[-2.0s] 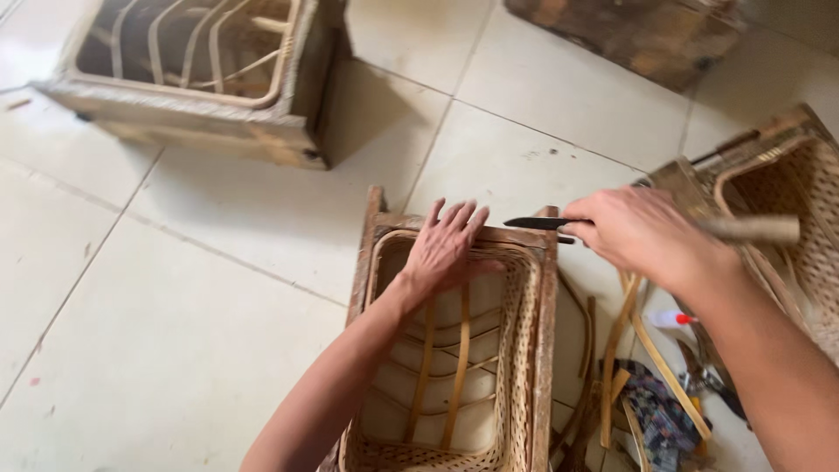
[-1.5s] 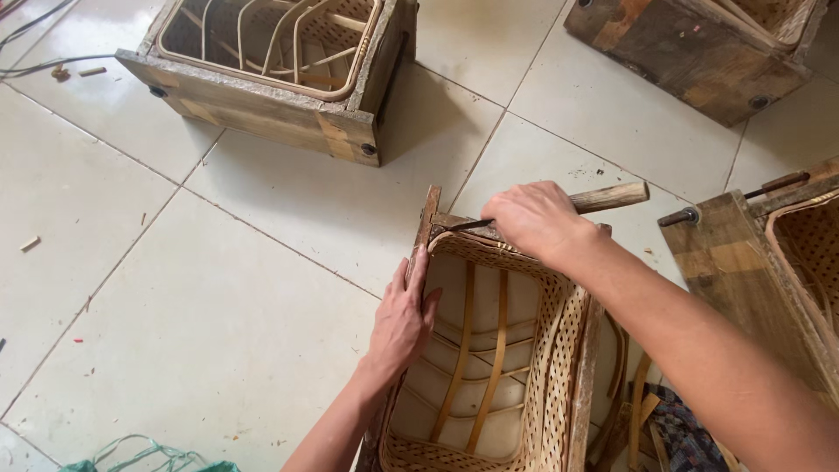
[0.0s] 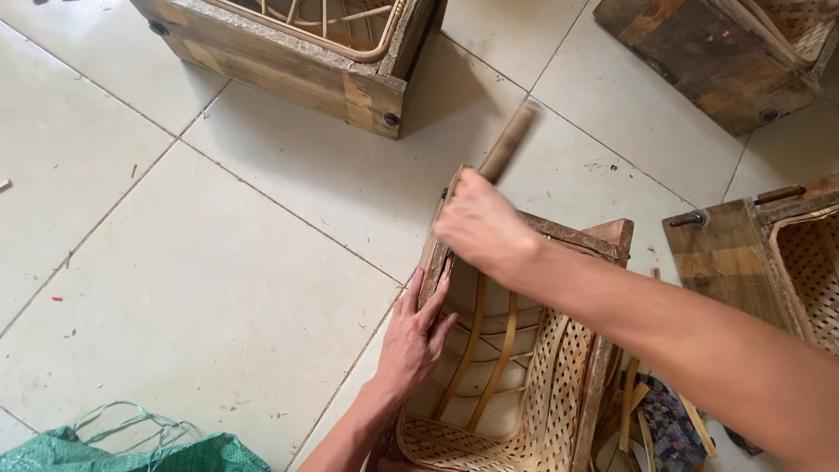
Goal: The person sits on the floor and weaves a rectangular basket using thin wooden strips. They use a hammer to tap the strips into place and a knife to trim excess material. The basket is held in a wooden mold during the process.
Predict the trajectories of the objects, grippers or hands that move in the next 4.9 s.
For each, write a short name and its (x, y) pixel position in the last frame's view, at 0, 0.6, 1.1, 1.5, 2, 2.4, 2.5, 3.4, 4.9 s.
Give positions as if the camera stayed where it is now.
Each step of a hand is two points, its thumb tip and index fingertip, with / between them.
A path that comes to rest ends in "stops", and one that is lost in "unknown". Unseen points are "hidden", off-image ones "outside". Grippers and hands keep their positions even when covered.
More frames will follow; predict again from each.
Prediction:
knife with wooden handle: (490, 170) (526, 188) (545, 222) (511, 325) outside outside outside (533, 343) (673, 416)
left hand: (453, 319)/(445, 274) (435, 324)/(413, 275) (442, 339)/(415, 284) (363, 408)/(370, 382) (374, 409)/(376, 365) (399, 420)/(380, 359) (400, 419)/(381, 359) (417, 411)/(381, 347) (412, 414)/(375, 357)
right hand: (473, 227)/(483, 227) (494, 212)/(506, 226) (495, 239)/(522, 241) (535, 339)/(516, 297) outside outside outside (492, 357)/(464, 327) (656, 409)/(653, 396)

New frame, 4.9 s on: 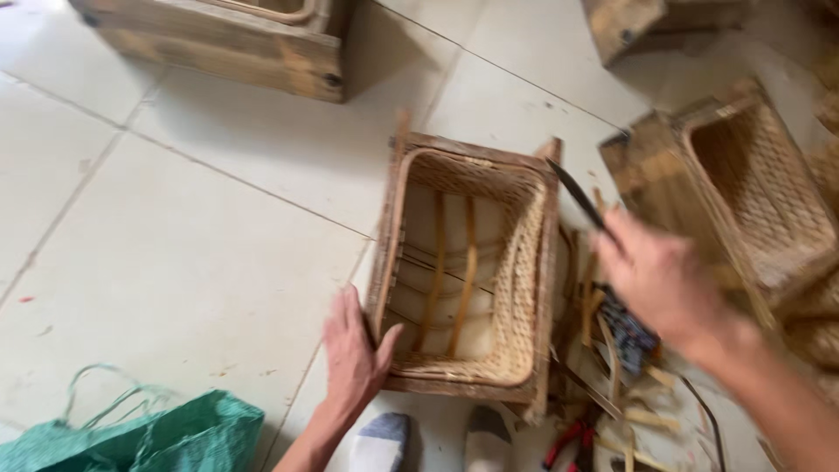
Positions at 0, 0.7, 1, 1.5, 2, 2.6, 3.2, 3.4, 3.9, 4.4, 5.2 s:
knife with wooden handle: (616, 243) (592, 423) (588, 410) (591, 363) (573, 406) (601, 333) (566, 266) (560, 263) (559, 300) (608, 420) (583, 403)
left hand: (399, 324)/(348, 283) (460, 389)/(459, 347) (464, 387)/(482, 355) (467, 388)/(488, 359) (468, 392)/(486, 359) (498, 326)/(484, 300) (501, 271)/(489, 252) (499, 268)/(487, 252) (509, 279)/(488, 254) (495, 311)/(486, 286) (462, 390)/(463, 358)
right hand: (600, 241)/(598, 234) (559, 367)/(548, 330) (551, 356)/(547, 329) (549, 331)/(556, 348) (543, 361)/(532, 328) (580, 285)/(569, 271) (536, 229)/(536, 246) (534, 226)/(535, 245) (531, 248)/(521, 233) (575, 372)/(568, 340) (550, 345)/(538, 328)

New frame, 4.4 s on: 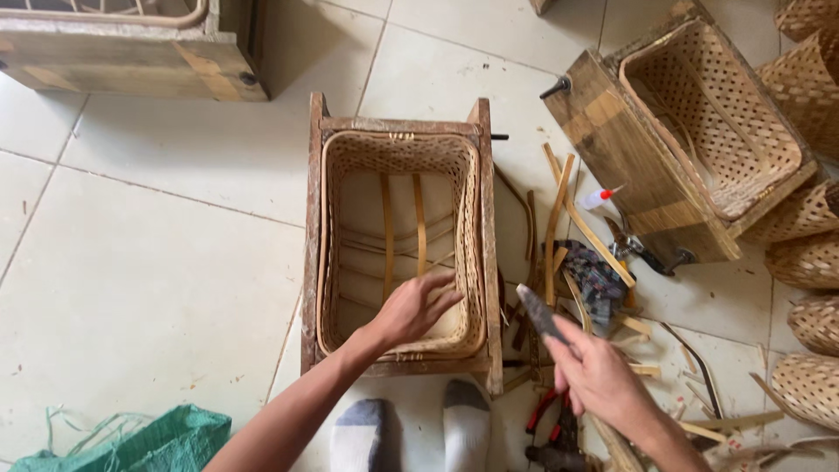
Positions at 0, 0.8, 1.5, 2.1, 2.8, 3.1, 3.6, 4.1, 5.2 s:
knife with wooden handle: (583, 387) (556, 374) (542, 385) (488, 428) (410, 427) (404, 439) (542, 269) (527, 112) (425, 79)
left hand: (461, 298)/(453, 275) (441, 381)/(439, 350) (448, 383)/(445, 345) (325, 356)/(300, 321) (322, 365)/(301, 328) (327, 360)/(306, 323) (352, 272)/(289, 239) (326, 240)/(289, 222) (330, 234)/(281, 210)
right hand: (543, 344)/(537, 314) (513, 322)/(504, 307) (511, 340)/(506, 313) (476, 430)/(444, 388) (369, 428)/(366, 390) (367, 431)/(364, 389) (478, 259)/(462, 219) (481, 118)/(483, 124) (390, 109)/(397, 116)

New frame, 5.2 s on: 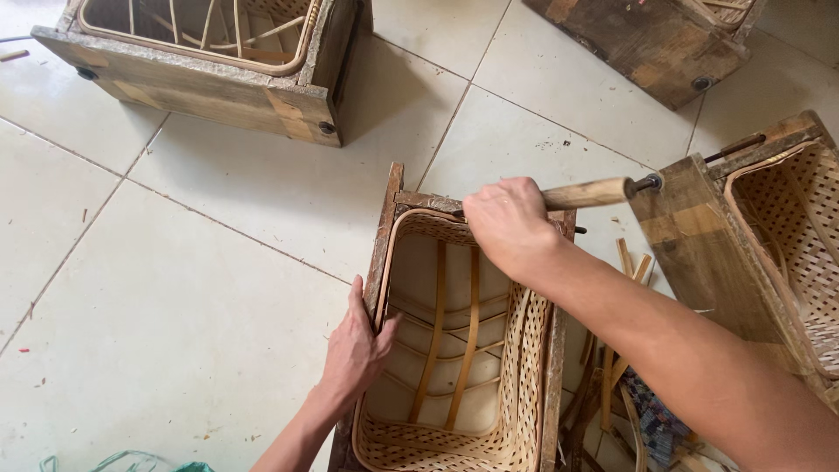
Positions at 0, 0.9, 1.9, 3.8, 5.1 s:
knife with wooden handle: (544, 199) (695, 174) outside hidden hidden
left hand: (394, 318)/(350, 277) (442, 249)/(411, 219) (523, 363)/(494, 302) outside outside
right hand: (497, 217)/(501, 225) (581, 182)/(608, 188) outside/(645, 461) (539, 433)/(542, 404) outside

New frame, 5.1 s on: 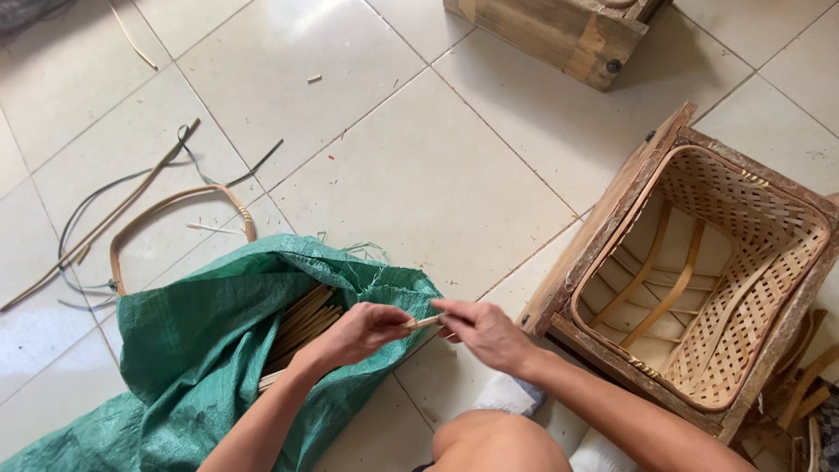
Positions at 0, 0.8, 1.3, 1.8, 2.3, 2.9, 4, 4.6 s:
long thin bamboo strip: (347, 344) (706, 266) (675, 404) (633, 450) outside (758, 434) (650, 390) (652, 396)
left hand: (409, 333)/(412, 328) (550, 317)/(552, 327) (469, 324)/(474, 307) (506, 201)/(482, 169) (712, 315)/(746, 299) (743, 216)/(744, 159) (659, 270)/(679, 220) (638, 375)/(591, 353)
right hand: (447, 322)/(434, 306) outside/(829, 211) unknown

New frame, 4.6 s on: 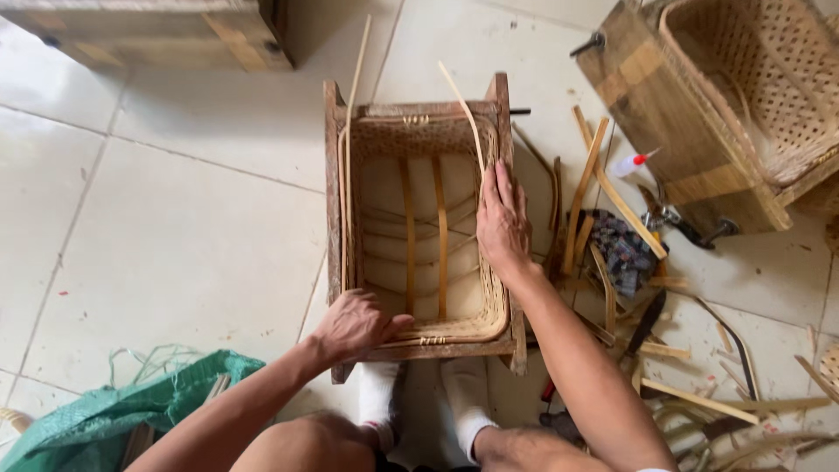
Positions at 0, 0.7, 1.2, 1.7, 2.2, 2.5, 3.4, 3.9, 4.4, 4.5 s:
long thin bamboo strip: (430, 330) (422, 326) (425, 336) (424, 343) (417, 333) (412, 331) (426, 350) (417, 351) (419, 340) (421, 339)
left hand: (407, 325)/(362, 340) (499, 340)/(492, 341) (499, 342)/(496, 339) (439, 115)/(444, 77) (389, 150)/(399, 141) (402, 145)/(409, 141) (444, 147)/(426, 104) (426, 149)/(421, 99) (330, 186)/(323, 136) (330, 186)/(322, 137)
right hand: (484, 205)/(492, 168) (486, 204)/(494, 168) (484, 201)/(493, 166) (474, 213)/(485, 175) (463, 206)/(506, 172) (463, 188)/(499, 160) (465, 157)/(499, 123) (450, 165)/(499, 118) (347, 346)/(363, 331) (349, 345)/(363, 335)

